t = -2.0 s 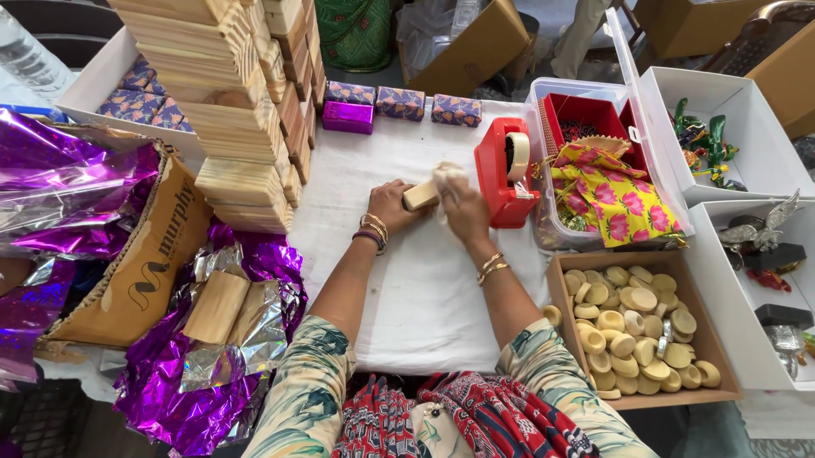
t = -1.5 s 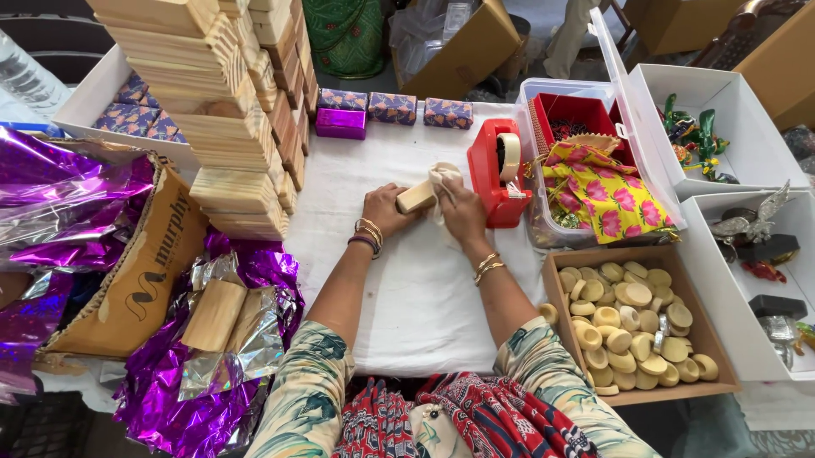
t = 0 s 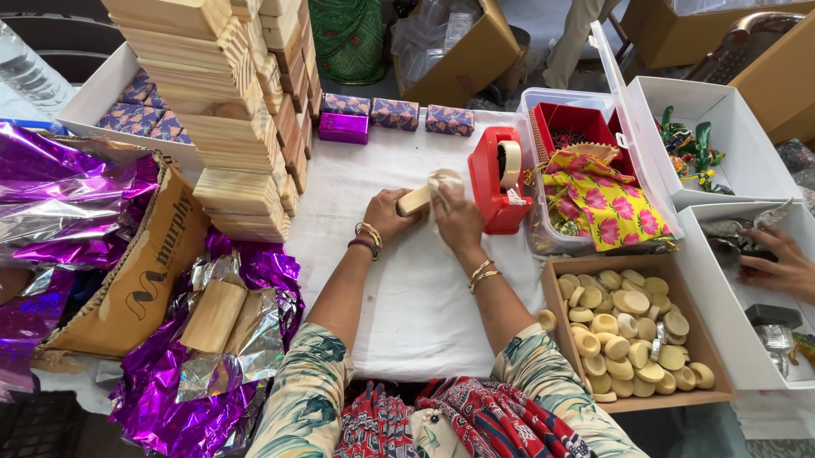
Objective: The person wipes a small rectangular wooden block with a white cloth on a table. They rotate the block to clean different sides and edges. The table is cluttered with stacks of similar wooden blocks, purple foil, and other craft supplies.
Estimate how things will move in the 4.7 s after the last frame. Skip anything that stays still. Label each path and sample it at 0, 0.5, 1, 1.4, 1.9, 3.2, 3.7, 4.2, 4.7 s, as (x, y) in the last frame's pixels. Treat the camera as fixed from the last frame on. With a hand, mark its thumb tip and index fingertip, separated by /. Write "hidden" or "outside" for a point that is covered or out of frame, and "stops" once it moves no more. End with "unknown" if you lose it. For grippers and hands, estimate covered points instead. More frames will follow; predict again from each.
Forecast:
white wiping cloth: (443, 188) (442, 189) (446, 196) (425, 196) (430, 195) (444, 197) (427, 200) (409, 202) (414, 198)
left hand: (423, 216)/(414, 194) (422, 216)/(414, 194) (423, 217)/(415, 194) (416, 218)/(408, 201) (419, 215)/(410, 197) (415, 209)/(416, 183) (423, 225)/(414, 168) (410, 217)/(400, 163) (416, 225)/(405, 167)
right hand: (431, 196)/(435, 187) (430, 193)/(434, 186) (440, 188)/(443, 180) (416, 207)/(416, 196) (421, 204)/(424, 193) (440, 193)/(445, 179) (428, 200)/(430, 183) (407, 213)/(407, 193) (411, 211)/(410, 193)

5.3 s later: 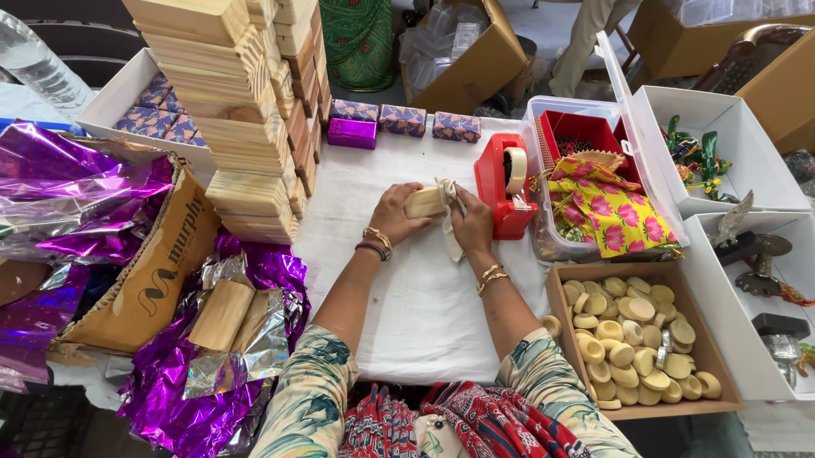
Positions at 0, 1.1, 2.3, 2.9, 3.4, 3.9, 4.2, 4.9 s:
white wiping cloth: (450, 211) (415, 206) (441, 195) (409, 200) (411, 199) (409, 199) (414, 199) (406, 203)
left hand: (425, 216)/(420, 187) (422, 217)/(414, 210) (430, 220)/(419, 198) (421, 215)/(416, 203) stops
right hand: (451, 199)/(453, 183) (417, 216)/(418, 205) (437, 206)/(439, 193) (415, 215)/(417, 198) (416, 215)/(417, 193) (416, 216)/(416, 191) (421, 212)/(425, 190) (410, 217)/(413, 198)

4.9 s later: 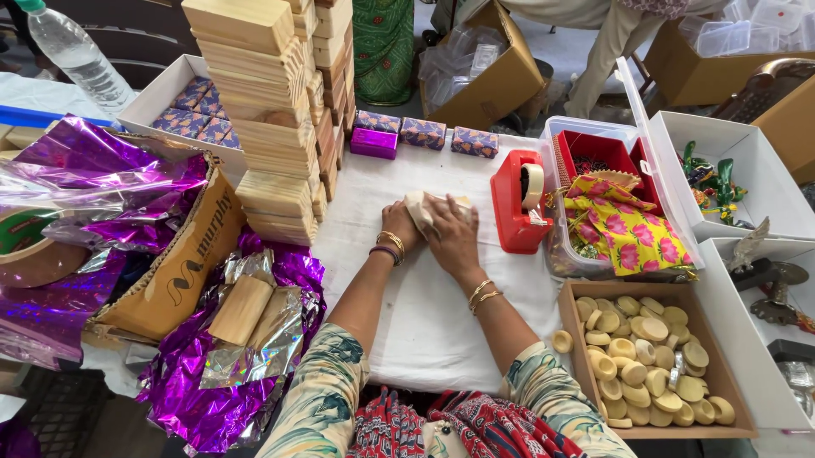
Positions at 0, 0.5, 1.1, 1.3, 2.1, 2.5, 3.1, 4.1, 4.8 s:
small rectangular wooden block: (450, 204) (448, 203) (438, 208) (451, 206) (462, 218) (472, 220) (465, 207) (402, 192) hidden
white wiping cloth: (420, 210) (419, 205) (458, 196) (475, 201) (486, 186) (495, 190) (482, 189) (421, 207) (458, 198)
left hand: (430, 220)/(424, 207) (434, 220)/(426, 203) (444, 223)/(430, 189) (460, 224)/(446, 208) (457, 213)/(461, 198) (467, 214)/(466, 192) (457, 209)/(458, 194) (402, 187)/(408, 186) (437, 193)/(424, 182)
right hand: (424, 224)/(427, 206) (425, 221)/(428, 201) (463, 205)/(466, 189) (475, 200)/(477, 190) (487, 198)/(495, 181) (496, 200)/(501, 184) (486, 202)/(474, 197) (421, 226)/(427, 202) (452, 208)/(454, 193)

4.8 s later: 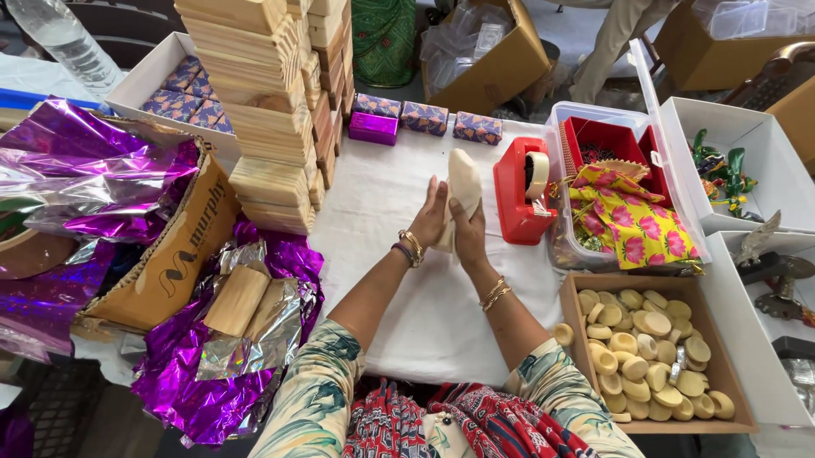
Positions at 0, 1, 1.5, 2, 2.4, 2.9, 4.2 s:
small rectangular wooden block: hidden (472, 205) (407, 178) hidden hidden hidden (401, 176)
white wiping cloth: (462, 188) (509, 190) (442, 194) (481, 179) (440, 195) (439, 202) (434, 205)
left hand: (441, 183)/(427, 171) (485, 231)/(469, 193) (425, 172)/(410, 175) (466, 207)/(458, 200) (426, 188)/(429, 186) (421, 182)/(423, 186) (409, 171)/(407, 171)
right hand: (456, 198)/(458, 183) (514, 191)/(500, 184) (447, 213)/(437, 204) (482, 196)/(475, 184) (440, 222)/(455, 185) (434, 221)/(431, 204) (453, 207)/(450, 194)

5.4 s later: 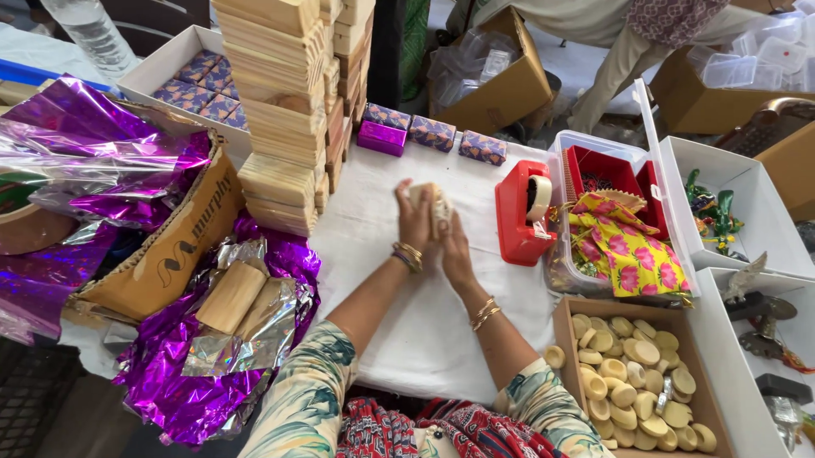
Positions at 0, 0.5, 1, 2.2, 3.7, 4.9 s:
small rectangular wooden block: (422, 201) (459, 223) (456, 226) (472, 250) (474, 240) (460, 226)
white wiping cloth: (441, 214) (477, 209) (475, 216) (508, 216) (502, 214) (482, 219)
left hand: (429, 188)/(414, 181) (468, 215)/(453, 203) (463, 214)/(461, 216) (473, 238)/(476, 235) (474, 220)/(477, 200) (458, 206)/(458, 200)
right hand: (443, 221)/(448, 205) (485, 215)/(478, 200) (483, 214)/(484, 191) (532, 211)/(513, 201) (505, 210)/(501, 210) (485, 214)/(484, 216)

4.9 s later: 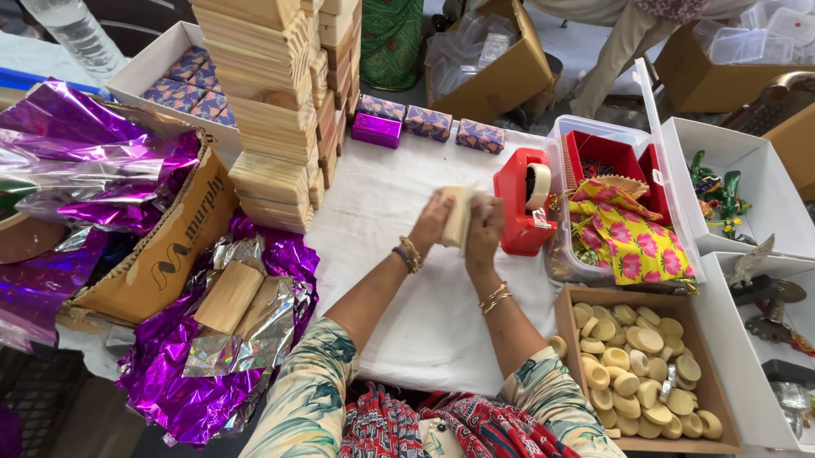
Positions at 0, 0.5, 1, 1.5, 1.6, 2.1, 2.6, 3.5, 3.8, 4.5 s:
small rectangular wooden block: (455, 215) (461, 223) (449, 213) (426, 195) (449, 203) (444, 213) (454, 218) (415, 190) (447, 208) (466, 236)
white wiping cloth: (475, 207) (488, 206) (472, 205) (451, 215) (470, 222) (459, 200) (473, 198) (422, 220) (469, 222) (485, 214)
left hand: (452, 195)/(452, 189) (458, 203)/(463, 194) (446, 192)/(448, 184) (422, 182)/(409, 178) (443, 192)/(425, 186) (445, 197)/(439, 192) (450, 197)/(451, 188) (410, 180)/(399, 174) (453, 200)/(438, 191) (479, 226)/(476, 198)
right hand: (478, 201)/(477, 204) (488, 199)/(485, 200) (472, 200)/(469, 195) (441, 215)/(462, 198) (479, 203)/(488, 192) (465, 207)/(468, 196) (480, 201)/(481, 178) (423, 220)/(429, 196) (489, 200)/(473, 203) (501, 198)/(486, 199)

